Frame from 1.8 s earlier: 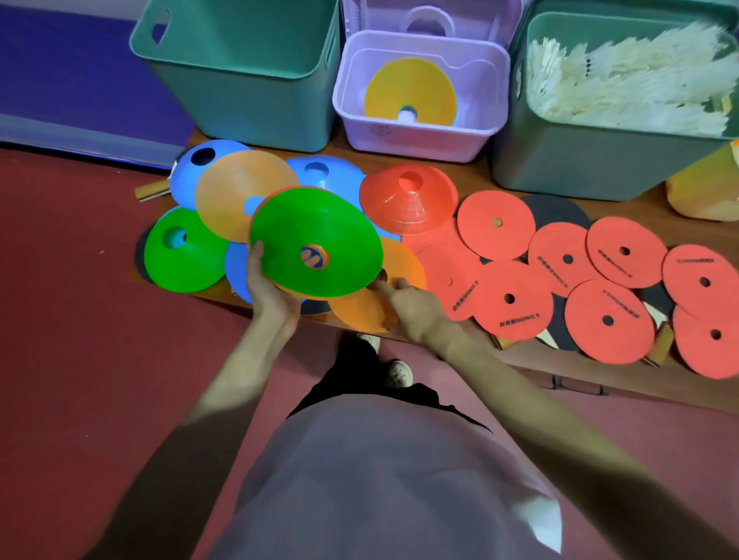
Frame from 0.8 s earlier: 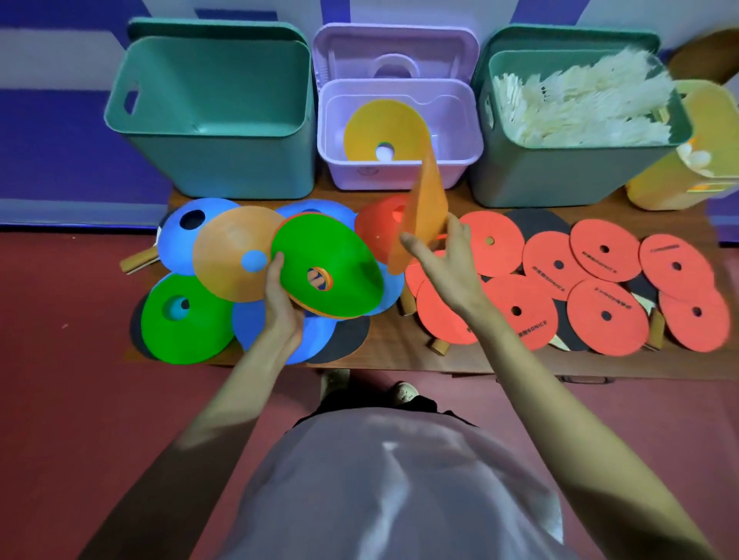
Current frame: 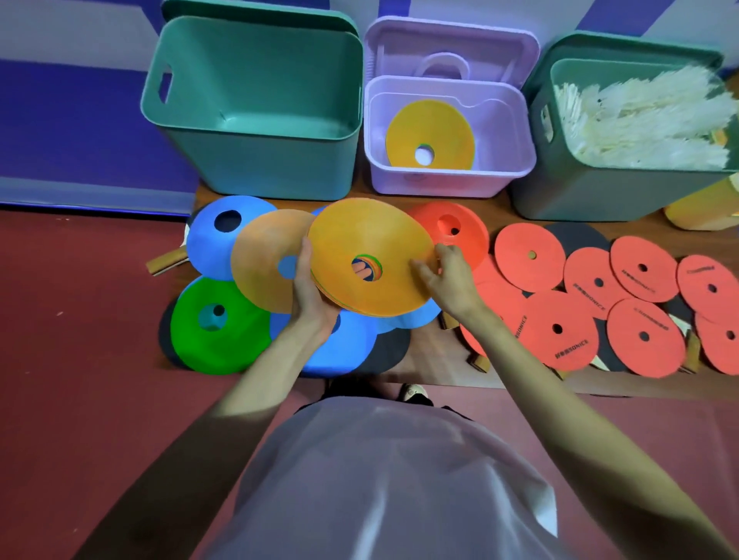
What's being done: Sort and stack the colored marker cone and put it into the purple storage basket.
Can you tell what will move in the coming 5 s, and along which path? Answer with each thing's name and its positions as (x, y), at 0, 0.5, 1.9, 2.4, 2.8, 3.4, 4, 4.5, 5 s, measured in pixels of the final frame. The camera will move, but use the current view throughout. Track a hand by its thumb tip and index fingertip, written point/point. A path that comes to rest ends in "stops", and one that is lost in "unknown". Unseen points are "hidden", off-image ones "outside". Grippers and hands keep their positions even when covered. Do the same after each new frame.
stack of marker cones with green top: (360, 312) (324, 295) hidden hidden hidden hidden hidden (353, 271) (453, 158)
orange marker cone: (371, 257) (330, 236) hidden hidden hidden hidden hidden hidden hidden
red marker cone: (450, 232) (438, 233) (368, 237) (274, 259) (213, 281) (213, 277) hidden hidden hidden
pale orange marker cone: (275, 260) (275, 260) (275, 260) (296, 256) (314, 252) (342, 211) (290, 261) (361, 217) (457, 106)
left hand: (310, 238)/(341, 235) (283, 214)/(315, 217) (302, 211)/(329, 215) (204, 258)/(228, 241) (138, 293)/(166, 269) (142, 279)/(179, 269) (210, 257)/(237, 246) (295, 195)/(324, 187) (403, 115)/(402, 121)
right hand: (415, 259)/(432, 268) (433, 257)/(440, 230) (412, 242)/(416, 251) (366, 245)/(376, 238) (323, 264)/(346, 269) (388, 248)/(379, 243) (338, 257)/(340, 242) (409, 220)/(413, 233) (505, 109)/(508, 119)

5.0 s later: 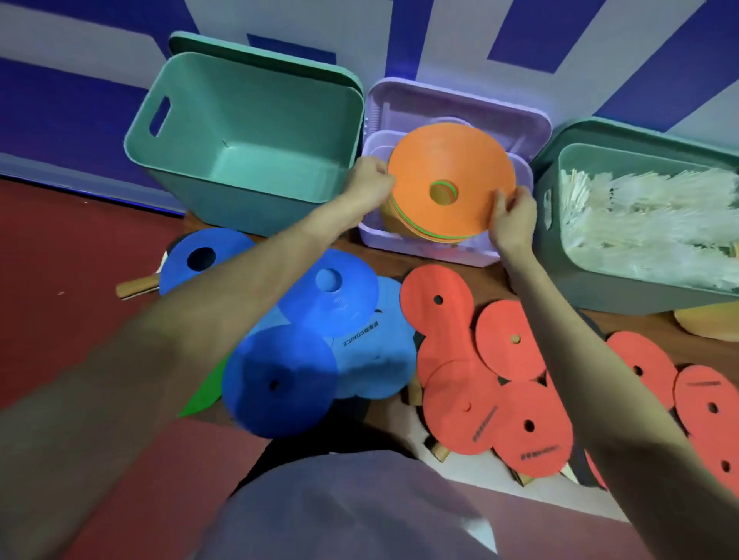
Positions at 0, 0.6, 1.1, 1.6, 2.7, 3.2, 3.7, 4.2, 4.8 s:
pale orange marker cone: (450, 180) (431, 197) stops
blue marker cone: (279, 380) (279, 380) (279, 380) (278, 380) (182, 348) (79, 340) (73, 337) (110, 311) (112, 290)
green marker cone: (206, 393) (206, 393) (206, 393) (206, 393) (206, 393) (162, 371) (164, 373) (224, 323) (141, 330)
left hand: (389, 185)/(387, 191) (386, 203)/(387, 198) (318, 261)/(329, 256) (208, 358)/(218, 354) (91, 336)/(126, 323) outside/(4, 336) outside (12, 317)/(39, 307) (91, 308)/(129, 304)
right hand: (500, 192)/(501, 203) (473, 225)/(473, 228) (368, 316)/(365, 298) (268, 419)/(277, 390) (198, 345)/(191, 354) (185, 413)/(170, 368) (180, 425)/(169, 363) (217, 348)/(259, 307) (205, 308)/(199, 338)

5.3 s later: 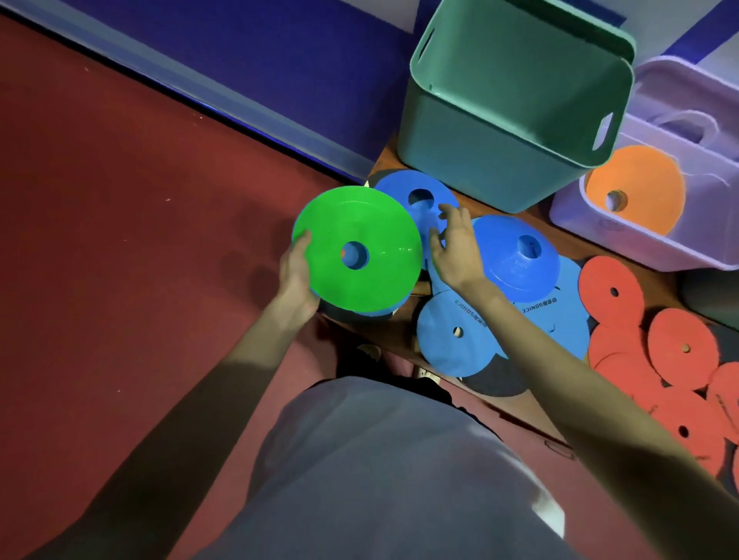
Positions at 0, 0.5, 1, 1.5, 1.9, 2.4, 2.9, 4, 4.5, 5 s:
blue marker cone: (308, 224) (270, 240) hidden hidden hidden hidden hidden hidden hidden hidden
green marker cone: (357, 248) (330, 258) (355, 254) (380, 247) (412, 300) (421, 282) (442, 278) hidden hidden hidden
blue marker cone: (417, 206) (421, 223) (469, 222) (433, 256) (427, 242) (429, 221) (463, 227) hidden hidden hidden
blue marker cone: (516, 257) (516, 257) (516, 257) (516, 257) (516, 257) (520, 260) (587, 271) (684, 209) (666, 182) (650, 195)
left hand: (312, 236)/(324, 237) (287, 249)/(298, 247) (310, 234)/(321, 237) (392, 212)/(399, 224) (395, 231)/(398, 225) (401, 209)/(403, 202) (444, 208)/(449, 201) (658, 197)/(659, 189) (631, 171)/(626, 156) (618, 184)/(608, 166)
right hand: (434, 230)/(441, 209) (415, 271)/(414, 206) (461, 243)/(489, 210) (492, 258)/(489, 284) (495, 254)/(505, 243) (491, 300)/(513, 246) (623, 291)/(591, 289) (729, 241)/(736, 226) (710, 208)/(715, 194) (680, 227)/(695, 211)

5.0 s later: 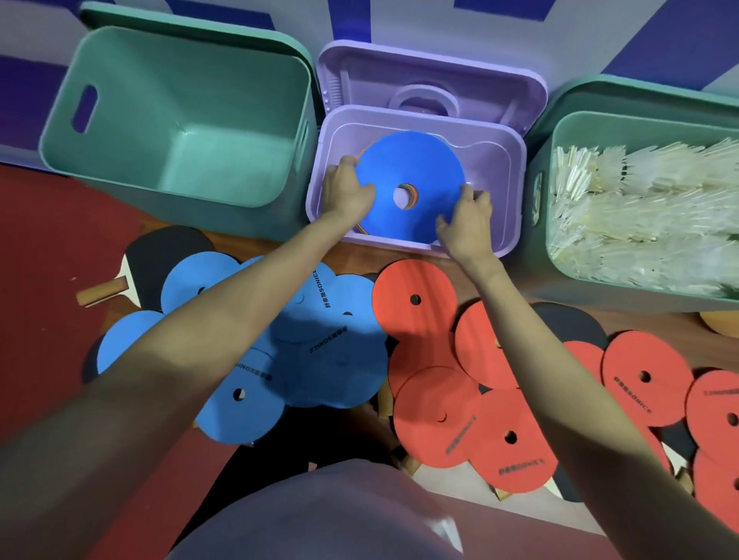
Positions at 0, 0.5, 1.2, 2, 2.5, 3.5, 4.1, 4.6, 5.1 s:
flat red marker disc: (415, 299) (415, 299) (426, 305) (405, 333) (403, 353) (362, 330) hidden hidden hidden
flat red marker disc: (487, 343) (487, 343) (499, 340) (517, 340) (413, 355) (364, 327) hidden hidden hidden
flat red marker disc: (440, 417) (440, 417) (440, 417) (440, 417) (440, 417) (435, 407) (390, 347) (368, 339) (360, 335)
flat red marker disc: (418, 357) (418, 357) (418, 357) (418, 357) (418, 357) (418, 357) (418, 357) (433, 370) (438, 372)
left hand: (362, 189)/(356, 168) (379, 305)/(381, 286) (421, 303)/(405, 260) (396, 311)/(404, 308) (404, 351)/(411, 341) (361, 316)/(357, 306) (344, 293)/(388, 312) (362, 309)/(369, 306) (357, 308)/(358, 302)
right hand: (444, 217)/(462, 192) (449, 327)/(457, 302) (461, 370)/(502, 346) (518, 366)/(512, 359) (421, 414)/(415, 393) (449, 384)/(457, 367) (432, 336)/(437, 329) (458, 355)/(457, 337) (469, 350)/(471, 335)

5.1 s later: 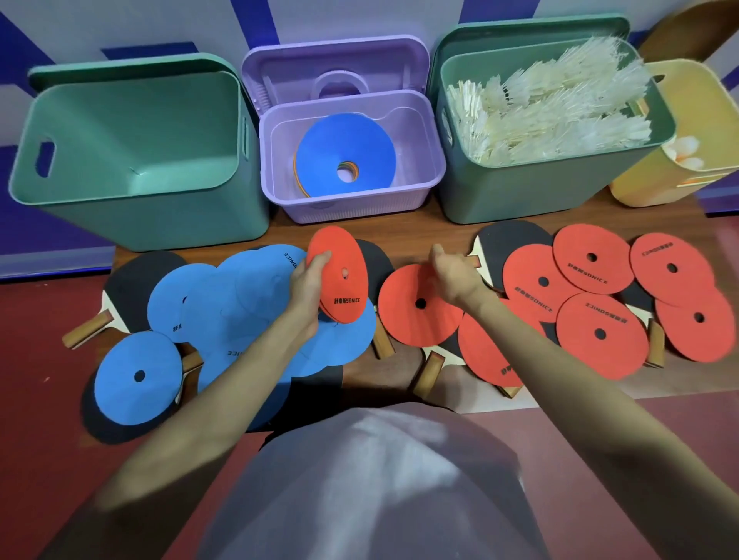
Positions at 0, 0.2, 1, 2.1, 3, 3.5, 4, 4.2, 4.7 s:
flat red marker disc: (420, 304) (438, 290) (429, 298) (377, 303) hidden hidden hidden hidden hidden
flat red marker disc: (500, 343) (500, 343) (505, 345) (430, 271) (357, 163) (341, 155) (340, 163) stops
left hand: (328, 252)/(329, 250) (328, 249)/(328, 249) (409, 273)/(403, 270) (365, 246)/(376, 256) (337, 145)/(338, 146) (304, 163)/(303, 157) (317, 169)/(312, 145) (324, 188)/(325, 157) (415, 285)/(423, 259)
right hand: (440, 274)/(437, 261) (459, 259)/(448, 244) (478, 308)/(476, 297) (466, 277)/(462, 267) (402, 161)/(391, 166) (387, 151)/(382, 161) (388, 172)/(388, 153) (398, 205)/(400, 171) (520, 341)/(529, 323)

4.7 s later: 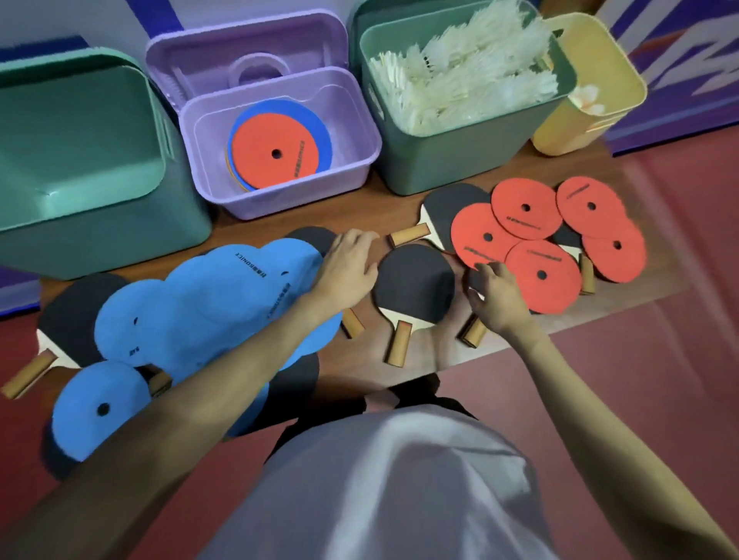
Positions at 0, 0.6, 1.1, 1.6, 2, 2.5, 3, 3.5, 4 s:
flat red marker disc: (485, 237) (485, 237) (479, 237) (487, 216) (450, 212) (467, 214) hidden hidden hidden
flat red marker disc: (543, 276) (538, 275) (530, 277) (565, 234) (530, 204) (476, 209) (449, 210) (451, 219) (436, 209)
flat red marker disc: (527, 208) (527, 208) (527, 208) (527, 208) (527, 208) (527, 208) (519, 208) (519, 210) (536, 185)
left hand: (371, 261)/(374, 235) (474, 254)/(464, 243) (487, 247)/(456, 242) (495, 210)/(494, 211) (456, 192)/(461, 191) (477, 195)/(471, 194) (452, 198)/(443, 190) (452, 196)/(443, 201) (430, 180)/(425, 191)
right hand: (474, 295)/(479, 277) (553, 276)/(565, 256) (550, 281)/(563, 259) (600, 209)/(593, 205) (574, 186)/(574, 183) (505, 195)/(510, 194) (524, 204)/(526, 175) (521, 204)/(508, 176) (546, 161)/(541, 155)

